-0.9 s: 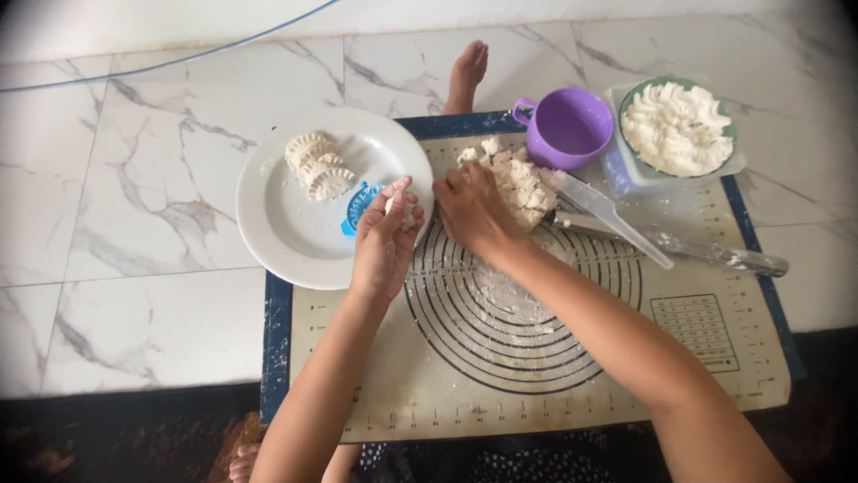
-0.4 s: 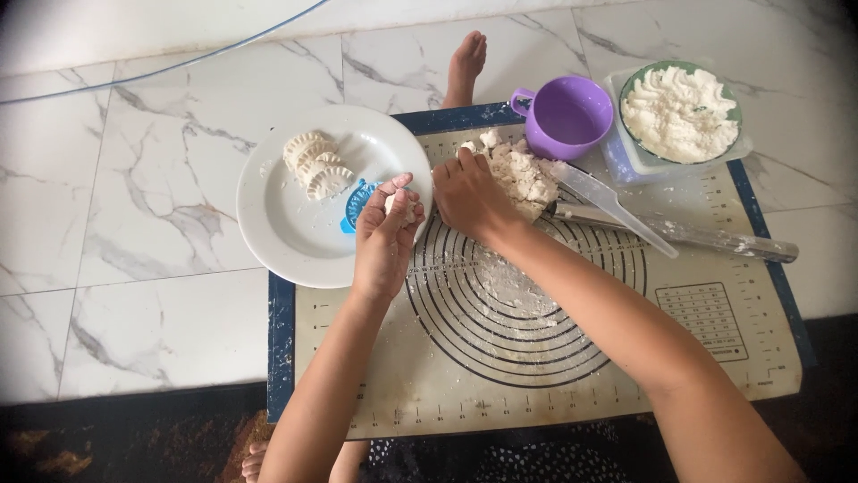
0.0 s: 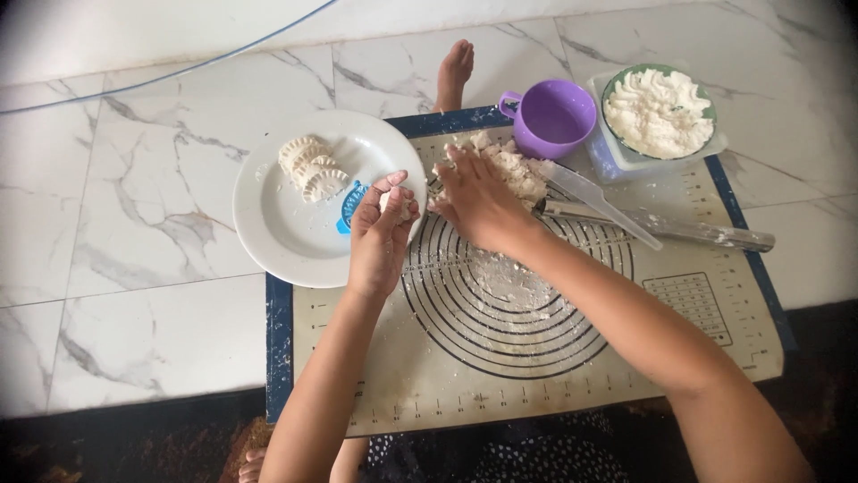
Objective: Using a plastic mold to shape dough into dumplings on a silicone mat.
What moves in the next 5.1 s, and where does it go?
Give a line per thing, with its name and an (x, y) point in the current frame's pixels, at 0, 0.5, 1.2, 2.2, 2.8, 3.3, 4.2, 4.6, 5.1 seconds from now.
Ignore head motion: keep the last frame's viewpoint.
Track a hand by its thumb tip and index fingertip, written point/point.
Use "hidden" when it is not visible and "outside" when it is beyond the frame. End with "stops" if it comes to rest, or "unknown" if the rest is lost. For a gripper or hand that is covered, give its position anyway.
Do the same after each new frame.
small dough piece: (480, 140) (480, 140) (466, 152) (464, 144) (456, 184) (449, 219) (443, 206) (463, 198) (488, 188)
left hand: (396, 187)/(403, 173) (398, 191)/(405, 175) (399, 191)/(406, 175) (400, 191)/(408, 174) (400, 191)/(408, 174) (403, 192)/(409, 176) (407, 193)/(413, 178) (411, 197)/(417, 181) (415, 197)/(422, 184)
right hand: (441, 201)/(441, 167) (455, 191)/(450, 168) (470, 158)/(466, 158) (464, 154)/(456, 144) (451, 186)/(444, 182) (449, 224)/(448, 212) (447, 208)/(442, 202) (490, 187)/(464, 171) (500, 188)/(484, 174)

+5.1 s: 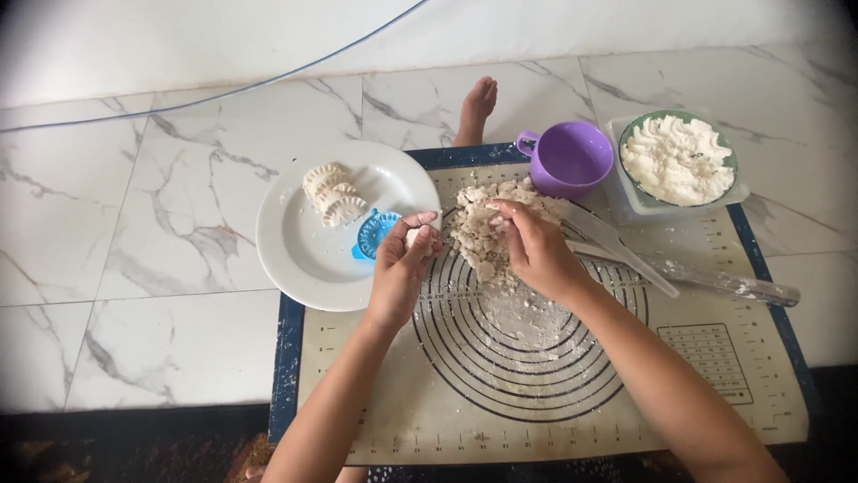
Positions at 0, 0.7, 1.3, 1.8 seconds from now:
right hand: (511, 222)/(496, 208) (484, 282)/(478, 261) (485, 244)/(484, 232) (504, 226)/(505, 205)

